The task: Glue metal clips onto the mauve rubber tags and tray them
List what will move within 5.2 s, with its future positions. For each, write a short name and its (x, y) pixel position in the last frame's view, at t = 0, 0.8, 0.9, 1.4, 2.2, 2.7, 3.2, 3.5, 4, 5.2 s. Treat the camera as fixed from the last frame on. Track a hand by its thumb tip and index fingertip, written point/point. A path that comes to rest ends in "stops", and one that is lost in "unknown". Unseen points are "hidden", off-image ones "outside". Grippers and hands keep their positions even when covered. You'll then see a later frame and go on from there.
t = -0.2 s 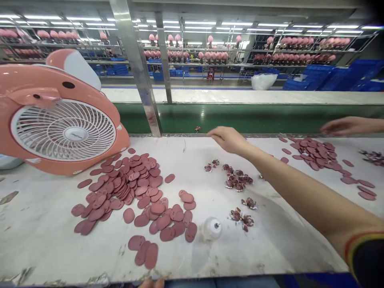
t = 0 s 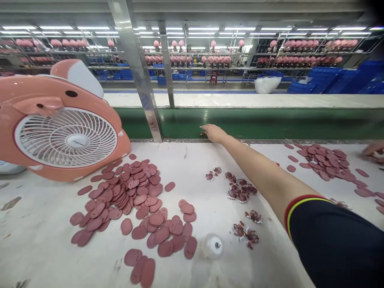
small brown metal clip: (203, 134) outside outside outside outside outside outside outside outside outside
right hand: (199, 134)/(199, 130) outside outside unknown

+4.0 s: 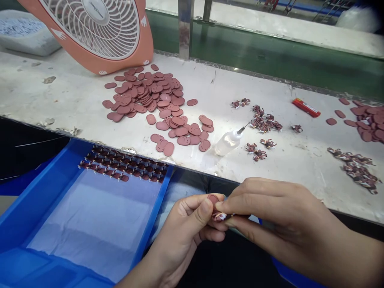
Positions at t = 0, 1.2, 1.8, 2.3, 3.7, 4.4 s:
translucent glue bottle: (228, 142) (228, 142) (228, 142) (228, 142) (225, 144) (248, 204)
mauve oval rubber tag: (213, 204) (193, 181) (151, 181) (130, 183) (127, 178) (127, 178)
small brown metal clip: (220, 216) (185, 190) (140, 186) (122, 184) hidden (132, 174)
mauve oval rubber tag: (169, 149) (169, 149) (169, 149) (169, 149) (172, 156) hidden
left hand: (214, 196)/(227, 202) (178, 184)/(187, 184) (149, 183)/(149, 186) (130, 182)/(126, 182) (171, 169)/(175, 161) (229, 210)/(230, 224)
right hand: (231, 218)/(225, 227) (207, 194)/(200, 187) (186, 208)/(178, 205) (204, 203)/(195, 201) (221, 151)/(227, 138) (237, 225)/(236, 210)

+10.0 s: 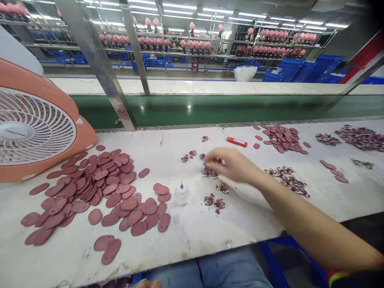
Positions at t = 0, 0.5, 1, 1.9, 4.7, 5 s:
small brown metal clip: (220, 205) (231, 214) (249, 225) outside outside outside
right hand: (206, 163)/(205, 160) (235, 219)/(229, 211) (249, 228)/(247, 227) outside outside outside

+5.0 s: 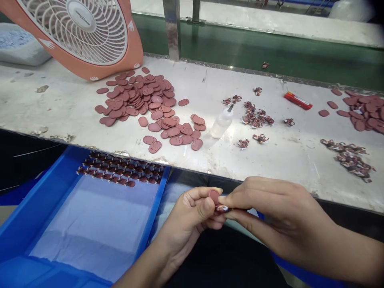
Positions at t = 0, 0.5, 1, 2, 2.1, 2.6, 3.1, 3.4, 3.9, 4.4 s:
translucent glue bottle: (221, 124) (221, 124) (221, 124) (221, 124) (221, 124) (221, 124) (219, 127) (245, 144) (255, 162) (256, 165)
mauve oval rubber tag: (214, 198) (205, 199) (203, 194) (137, 190) (138, 189) (136, 187) stops
small brown metal clip: (223, 208) (211, 201) (205, 199) (128, 189) (129, 189) (126, 184) (130, 185) stops
mauve oval rubber tag: (197, 144) (197, 144) (197, 144) (197, 144) (197, 144) (197, 144) (197, 144) (197, 144) (203, 144) (201, 155)
left hand: (218, 199)/(220, 204) (199, 193)/(209, 196) (191, 187)/(213, 192) (135, 188)/(133, 189) (136, 188)/(134, 188) (133, 183)/(128, 182) (202, 148)/(199, 145) (202, 146)/(197, 140) (202, 141)/(200, 143) (201, 155)/(202, 152)
right hand: (232, 213)/(223, 213) (225, 202)/(214, 194) (213, 203)/(202, 199) (199, 206)/(191, 204) (200, 205)/(193, 202) (213, 193)/(206, 189) (215, 130)/(221, 122) (242, 148)/(241, 138) (253, 168)/(248, 155) (258, 170)/(247, 160)

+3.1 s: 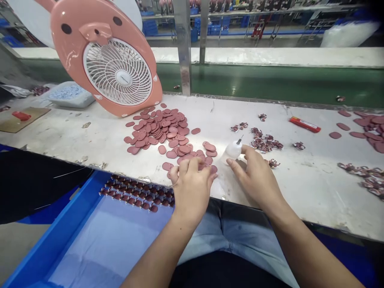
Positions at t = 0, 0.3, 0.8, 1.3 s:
translucent glue bottle: (232, 154) (258, 172) (270, 189) (271, 193)
mauve oval rubber tag: (212, 170) (212, 170) (217, 169) (216, 180)
left hand: (217, 173)/(213, 170) (216, 171)/(211, 165) (216, 167)/(214, 168) (216, 180)/(217, 177)
right hand: (228, 158)/(233, 149) (256, 177)/(254, 166) (269, 196)/(262, 181) (274, 199)/(262, 187)

